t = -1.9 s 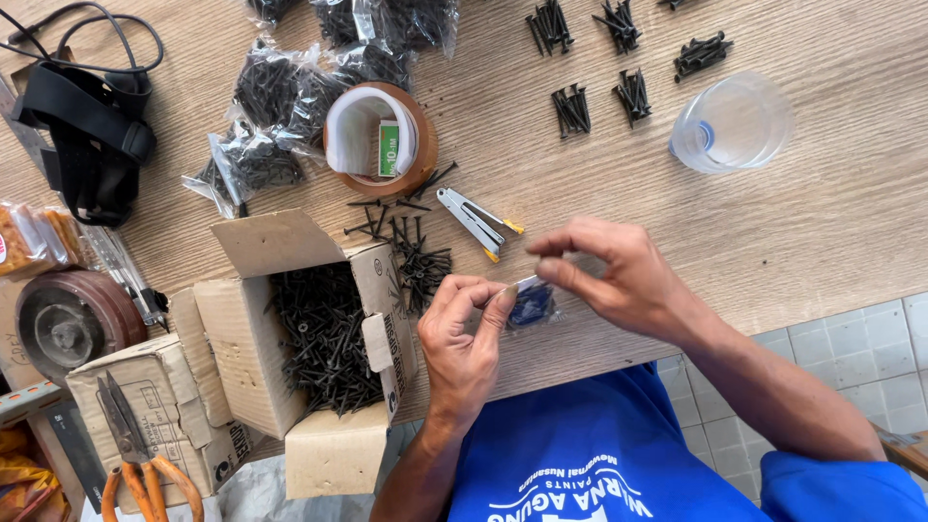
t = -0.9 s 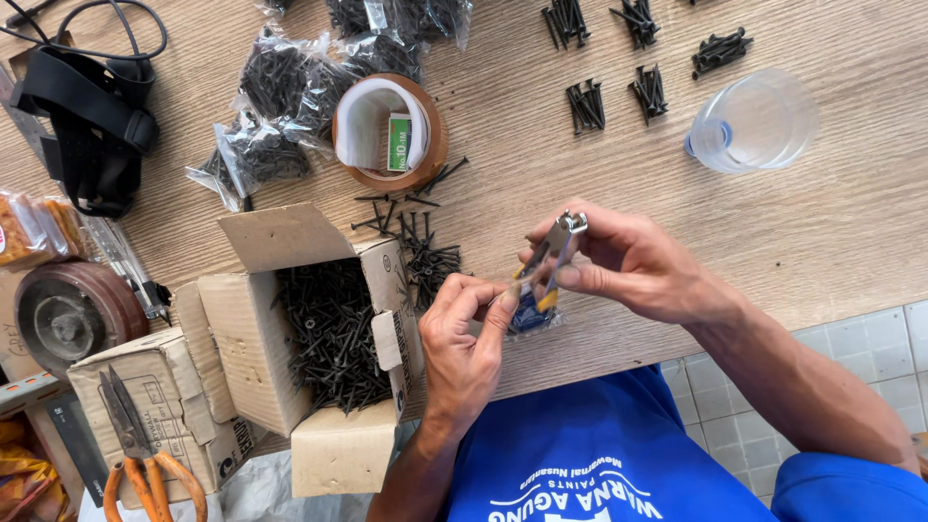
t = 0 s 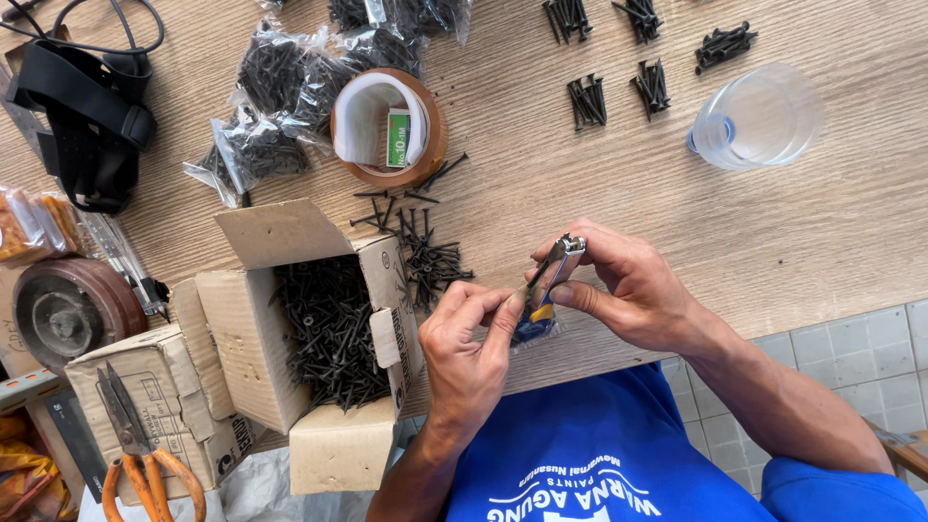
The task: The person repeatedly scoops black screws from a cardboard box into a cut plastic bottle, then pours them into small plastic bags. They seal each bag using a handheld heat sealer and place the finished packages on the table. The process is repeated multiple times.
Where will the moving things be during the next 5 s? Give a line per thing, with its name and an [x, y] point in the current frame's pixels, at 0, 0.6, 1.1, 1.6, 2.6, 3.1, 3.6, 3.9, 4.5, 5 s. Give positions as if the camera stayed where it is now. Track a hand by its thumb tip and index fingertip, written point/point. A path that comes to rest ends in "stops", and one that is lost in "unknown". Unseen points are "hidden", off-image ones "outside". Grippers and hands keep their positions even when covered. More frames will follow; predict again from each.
small metal stapler with yellow tips: [554, 276] [564, 269] [590, 206] [590, 221] stops
small plastic bag filled with black screws: [534, 322] [523, 319] [537, 315] [541, 291] [607, 244] [645, 88] outside outside stops
left hand: [516, 292]/[519, 295] [562, 313]/[538, 291] [537, 296]/[531, 290] [495, 277]/[497, 280] [604, 278]/[598, 250] [596, 250]/[526, 152] [569, 183]/[544, 143] [565, 172]/[540, 141] [533, 255]/[520, 236] [496, 318]/[481, 300]
right hand: [553, 284]/[549, 281] [556, 283]/[550, 282] [588, 213]/[589, 164] [541, 330]/[532, 256] [622, 288]/[601, 222] [679, 135]/[652, 92] outside outside outside [415, 171]/[426, 158]

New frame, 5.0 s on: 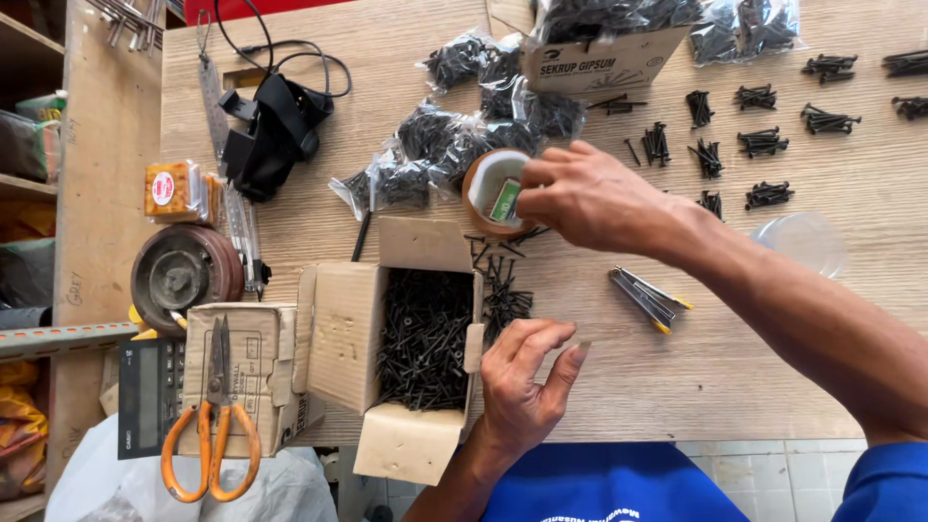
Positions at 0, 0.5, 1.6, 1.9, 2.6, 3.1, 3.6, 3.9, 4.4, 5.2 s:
cut clear plastic bottle funnel with blue neck: [799, 244] [799, 244] [922, 216] [917, 194] [818, 307] [754, 326] [748, 337] [739, 334] [730, 340] [701, 313]
small clear plastic bag: hidden [546, 215] [659, 349] [663, 348] [662, 361] [676, 372] [670, 377] [668, 380] [653, 390] [655, 386]
left hand: [580, 346]/[570, 329] [570, 340]/[500, 289] [664, 349]/[641, 350] [664, 350]/[644, 351] [663, 358]/[644, 351] [667, 376]/[644, 366] [667, 384]/[642, 369] [673, 386]/[654, 372] [675, 395]/[664, 359] [682, 357]/[667, 338]
right hand: [523, 227]/[532, 220] [573, 254]/[572, 252] [777, 265]/[817, 241] [851, 213]/outside [864, 352]/[878, 284] [796, 349]/[780, 290] [788, 364]/[766, 300] [764, 375]/[746, 311] [749, 392]/[739, 342] [699, 362]/[699, 292]

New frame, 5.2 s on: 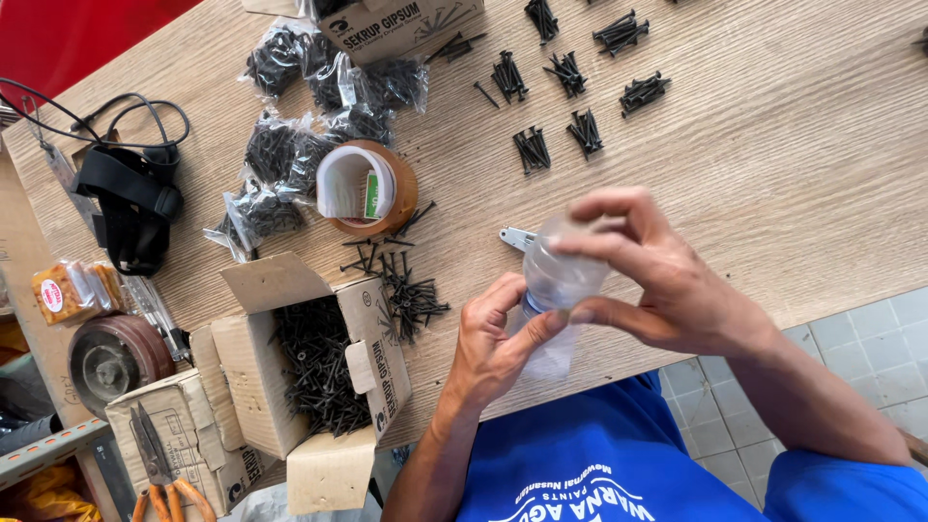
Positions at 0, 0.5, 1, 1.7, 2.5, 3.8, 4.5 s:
cut clear plastic bottle funnel with blue neck: [563, 267] [581, 254] [593, 257] [555, 246] [561, 181] [583, 219] [543, 260]
small clear plastic bag: [548, 351] [577, 337] [597, 340] [566, 332] [515, 237] hidden hidden
bunch of black screws: [644, 93] [644, 93] [644, 93] [644, 93] [632, 131] [596, 207] [532, 242]
left hand: [564, 315]/[555, 294] [586, 303]/[582, 282] [597, 317]/[586, 295] [562, 301]/[558, 273] [542, 222]/[515, 193] [558, 232]/[550, 200] [534, 253]/[524, 218]
right hand: [573, 319]/[553, 246] [592, 302]/[599, 202] [605, 290]/[609, 193] [636, 191]/[627, 132] [654, 127]/[661, 128] [635, 137]/[654, 127] [584, 248]/[580, 209]

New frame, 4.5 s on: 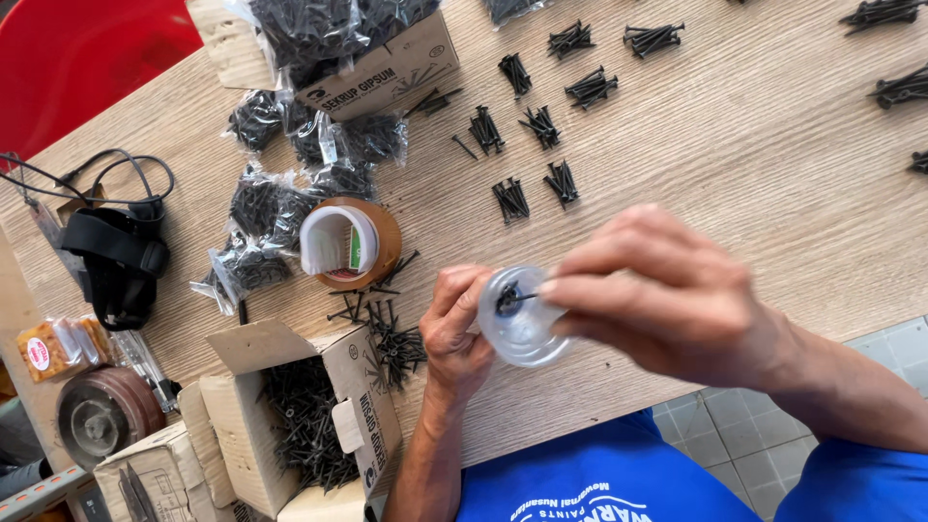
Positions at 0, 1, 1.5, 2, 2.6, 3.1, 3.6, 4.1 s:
cut clear plastic bottle funnel with blue neck: [522, 315] [505, 264] [518, 261] [519, 262] [511, 275] [434, 371] [495, 336] [428, 373]
bunch of black screws: [560, 183] [574, 179] [586, 197] [582, 217] [517, 270] hidden hidden hidden
left hand: [513, 306]/[502, 273] [490, 302]/[466, 269] [498, 298]/[478, 260] [498, 300]/[480, 262] [492, 304]/[475, 266] [463, 337]/[445, 325] [466, 348]/[451, 318] [438, 365]/[419, 337]
right hand: [552, 329]/[547, 290] [580, 191]/[602, 181] [606, 209]/[618, 194] [609, 216]/[614, 207] [559, 245]/[555, 222] [579, 222]/[586, 223] [516, 358]/[515, 331] [489, 223]/[534, 197]

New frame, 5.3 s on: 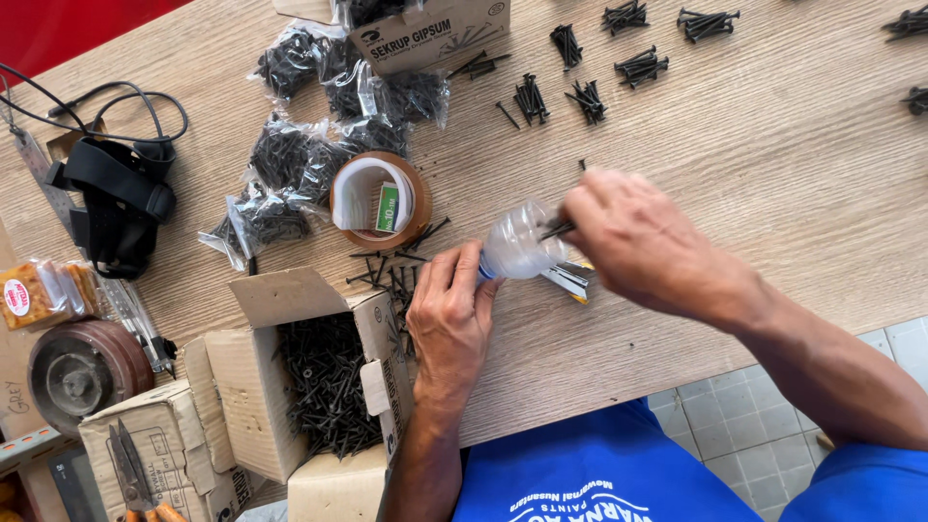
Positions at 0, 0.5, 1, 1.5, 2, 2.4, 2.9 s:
cut clear plastic bottle funnel with blue neck: [525, 242] [483, 275] [519, 286] [504, 284] [474, 282] [543, 253] [563, 242]
bunch of black screws: [558, 226] [488, 269] hidden hidden hidden hidden hidden
bunch of black screws: [531, 99] [531, 99] [531, 99] [531, 99] [522, 106] [579, 187] [630, 193]
left hand: [505, 273]/[481, 241] [485, 289]/[461, 254] [491, 287]/[468, 257] [480, 285]/[461, 258] [457, 286]/[436, 258] [508, 269]/[489, 241] [536, 265]/[521, 234]
right hand: [575, 242]/[583, 227] [581, 177]/[602, 169] [560, 290]/[552, 261] [550, 150]/[562, 138] [530, 107]/[548, 105] [606, 195]/[606, 185] [639, 209]/[653, 199]

